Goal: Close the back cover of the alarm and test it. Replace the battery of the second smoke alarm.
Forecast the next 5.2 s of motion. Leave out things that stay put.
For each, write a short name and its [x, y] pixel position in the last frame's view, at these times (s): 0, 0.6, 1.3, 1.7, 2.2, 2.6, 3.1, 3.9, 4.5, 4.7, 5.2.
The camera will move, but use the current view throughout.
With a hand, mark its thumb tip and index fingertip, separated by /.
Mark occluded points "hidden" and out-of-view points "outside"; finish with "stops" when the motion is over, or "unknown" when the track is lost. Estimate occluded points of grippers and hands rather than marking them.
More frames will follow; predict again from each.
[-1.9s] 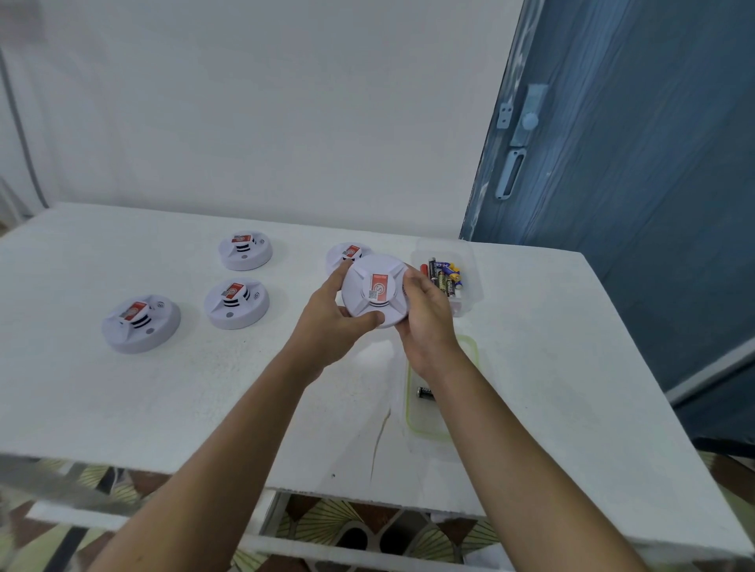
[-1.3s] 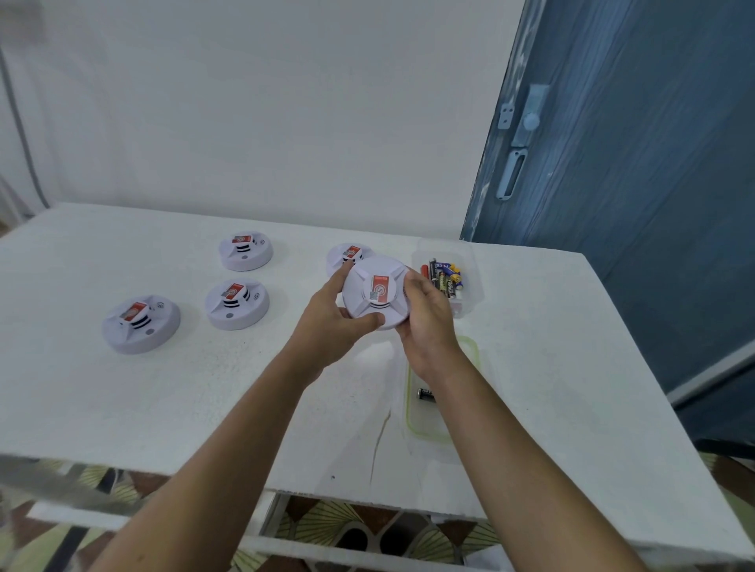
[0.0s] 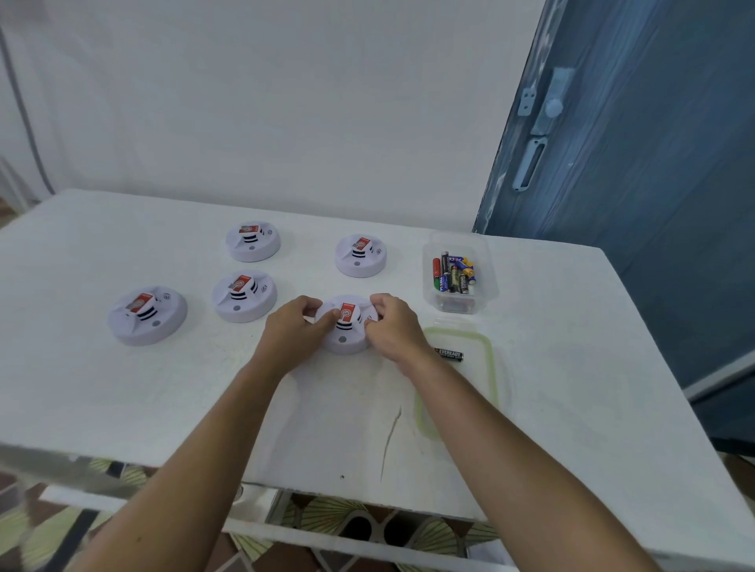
white round smoke alarm: [360, 255] [360, 247] [373, 213] [423, 251] [451, 299] [463, 313] [470, 318] [473, 341] [492, 352] [501, 351] [504, 346]
white alarm back cover plate: hidden hidden hidden [421, 248] [432, 292] [440, 301] [415, 306] [370, 371] [342, 381] stops
blue and yellow battery: hidden hidden hidden hidden hidden hidden [446, 320] [452, 337] [465, 347] [469, 346] [474, 344]
blue and yellow battery: hidden hidden hidden hidden hidden hidden [440, 329] [445, 348] [454, 354] [460, 354] [463, 351]
left hand: [336, 308]/[321, 303] [349, 244]/[332, 244] [372, 242]/[351, 208] [389, 285]/[403, 253] [441, 307]/[424, 270] [450, 308]/[434, 281] [423, 307]/[417, 289] [387, 388]/[366, 348] [465, 359]/[447, 334] [472, 359]/[457, 335] [481, 362]/[461, 336]
right hand: [368, 326]/[371, 300] [384, 267]/[391, 250] [400, 233]/[394, 227] [460, 234]/[416, 238] [462, 265]/[435, 259] [471, 269]/[444, 259] [478, 278]/[455, 267] [492, 307]/[463, 294] [503, 314]/[477, 297] [509, 313]/[484, 297] [511, 310]/[487, 295]

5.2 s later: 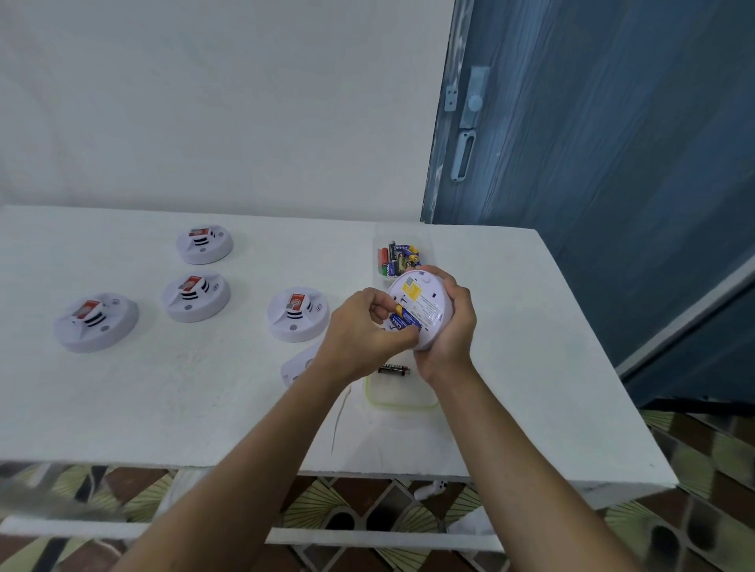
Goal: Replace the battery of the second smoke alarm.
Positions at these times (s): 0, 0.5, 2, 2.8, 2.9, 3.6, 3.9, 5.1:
white round smoke alarm: [419, 308] [420, 309] [453, 301] [443, 295] [442, 295] [437, 303] [443, 303] [449, 307]
blue and yellow battery: [407, 316] [409, 317] [398, 344] hidden hidden hidden hidden [398, 336]
blue and yellow battery: [400, 324] [402, 324] [438, 316] [426, 311] [425, 311] [423, 320] [427, 317] [398, 349]
left hand: [413, 331]/[397, 310] [416, 329]/[400, 310] [399, 350]/[407, 336] [431, 317]/[418, 272] [433, 319]/[416, 275] [431, 329]/[416, 290] [430, 324]/[422, 305] [385, 351]/[394, 344]
right hand: [440, 283]/[417, 272] [441, 283]/[418, 272] [474, 279]/[458, 268] [463, 272]/[444, 260] [461, 271]/[441, 260] [452, 279]/[434, 269] [457, 278]/[443, 267] [466, 288]/[454, 274]

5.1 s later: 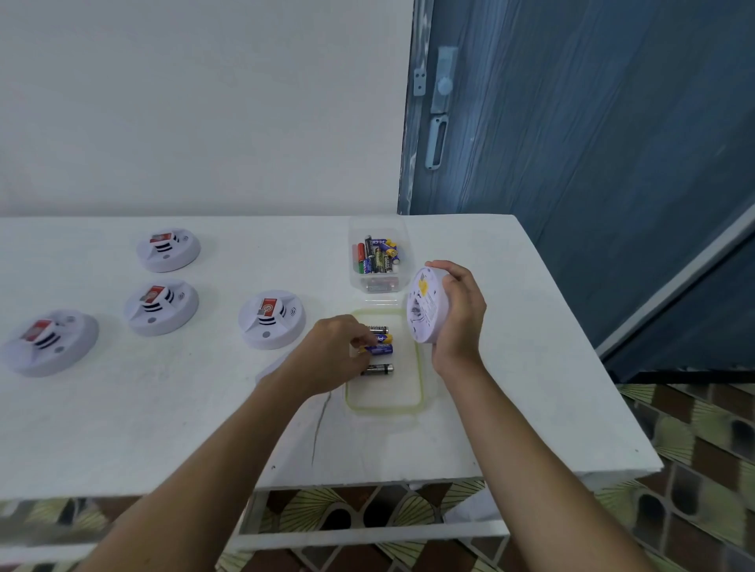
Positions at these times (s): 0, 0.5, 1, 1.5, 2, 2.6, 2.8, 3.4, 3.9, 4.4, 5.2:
white round smoke alarm: [427, 304] [445, 272] [454, 258] [452, 258] [457, 260] [455, 261] [454, 261] [442, 260] [454, 256] [453, 260] [458, 257]
black and silver battery: hidden hidden hidden hidden hidden hidden [377, 221] [407, 236] [436, 259] [442, 269] [448, 262]
left hand: [364, 353]/[373, 344] [383, 268]/[389, 265] [378, 250]/[370, 251] [374, 255]/[378, 245] [358, 241]/[381, 233] [398, 257]/[389, 258] [375, 220]/[376, 218] [402, 233]/[401, 229] [434, 248]/[429, 246] [436, 269]/[440, 253] [403, 266]/[376, 258]
right hand: [443, 283]/[430, 269] [466, 247]/[451, 238] [476, 232]/[461, 227] [471, 231]/[457, 228] [478, 234]/[463, 229] [475, 235]/[461, 229] [476, 236]/[461, 229] [465, 234]/[448, 228] [478, 237]/[458, 221] [476, 242]/[457, 227] [477, 234]/[463, 227]

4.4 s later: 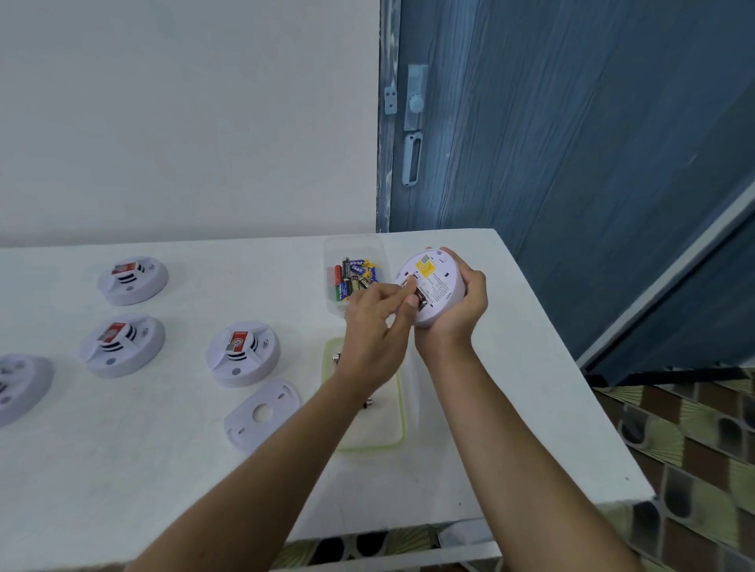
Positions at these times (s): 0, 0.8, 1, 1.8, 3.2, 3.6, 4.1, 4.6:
white round smoke alarm: [431, 285] [437, 280] [433, 278] [422, 285] [372, 306] [349, 314] [328, 326] [318, 324]
white alarm back cover plate: [262, 414] [262, 414] [262, 414] [262, 414] [262, 414] [262, 414] [263, 403] [246, 338]
black and silver battery: [419, 296] [427, 285] [423, 283] [408, 292] [359, 314] [338, 322] [317, 335] [306, 335]
black and silver battery: hidden hidden hidden [381, 292] [352, 324] [333, 331] [312, 345] [301, 345]
left hand: [412, 298]/[416, 279] [382, 288]/[353, 280] [381, 292]/[359, 277] [391, 299]/[393, 289] [361, 333]/[330, 342] [297, 351]/[288, 351] [269, 409]/[262, 400] [252, 319]/[272, 303]
right hand: [453, 266]/[433, 251] [455, 255]/[440, 249] [450, 253]/[436, 246] [442, 262]/[423, 250] [393, 281]/[370, 271] [365, 284]/[346, 275] [351, 300]/[327, 284] [334, 296]/[314, 283]

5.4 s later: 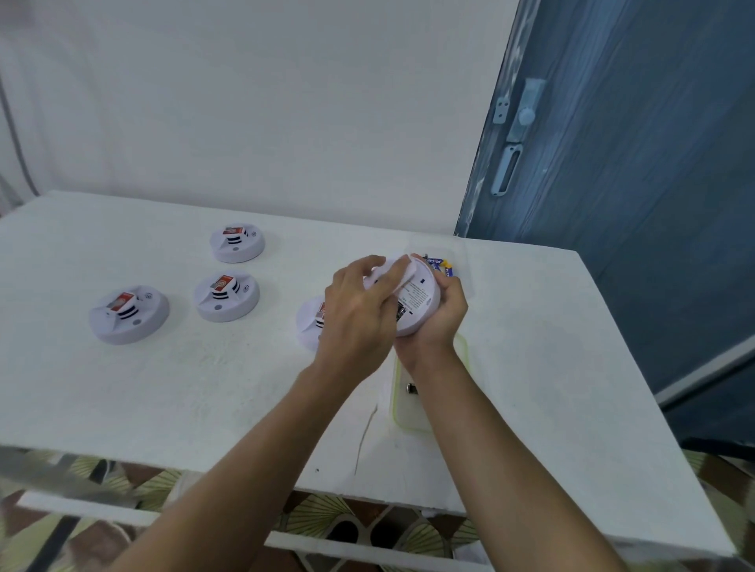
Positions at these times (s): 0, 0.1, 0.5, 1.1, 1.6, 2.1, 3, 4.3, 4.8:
white alarm back cover plate: [390, 281] [394, 286] [403, 290] stops
left hand: [386, 292]/[404, 258] [403, 294]/[409, 261] [406, 302]/[413, 268] [420, 280]/[392, 247] [426, 286]/[408, 261] [425, 285]/[403, 264] [428, 286]/[409, 263] [425, 291]/[407, 273] [419, 293]/[405, 269]

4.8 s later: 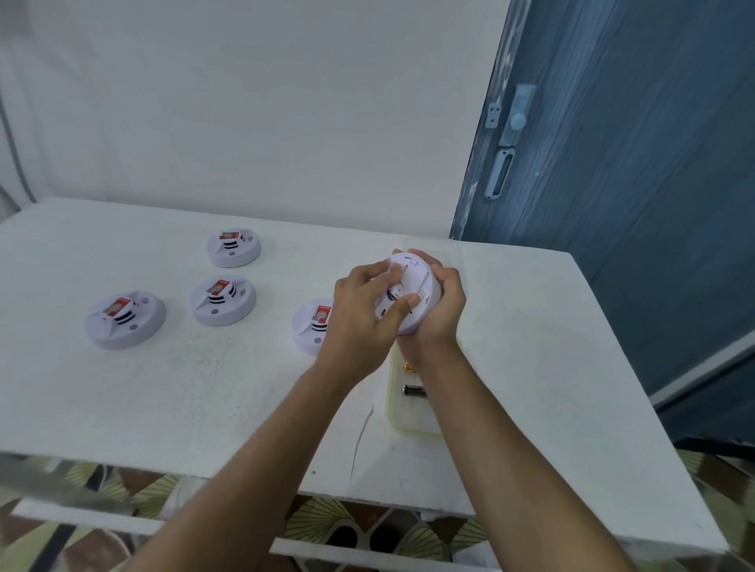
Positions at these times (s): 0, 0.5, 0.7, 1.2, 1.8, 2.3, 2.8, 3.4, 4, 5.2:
white round smoke alarm: [408, 292] [411, 297] [411, 299] [410, 304] [405, 296] [409, 297] [405, 296] [372, 283] [357, 277] [344, 274]
left hand: [413, 295]/[399, 271] [411, 301]/[404, 274] [404, 301]/[408, 263] [411, 306]/[415, 274] [406, 302]/[384, 264] [381, 285]/[385, 267] [407, 286]/[397, 264] [350, 273]/[368, 275] [346, 281]/[322, 257] [347, 302]/[315, 247]
right hand: [429, 266]/[406, 253] [431, 267]/[408, 257] [424, 266]/[407, 265] [418, 270]/[403, 271] [415, 263]/[396, 259] [429, 269]/[409, 265] [419, 264]/[402, 265] [395, 267]/[387, 271] [378, 277]/[372, 273] [363, 278]/[371, 259]

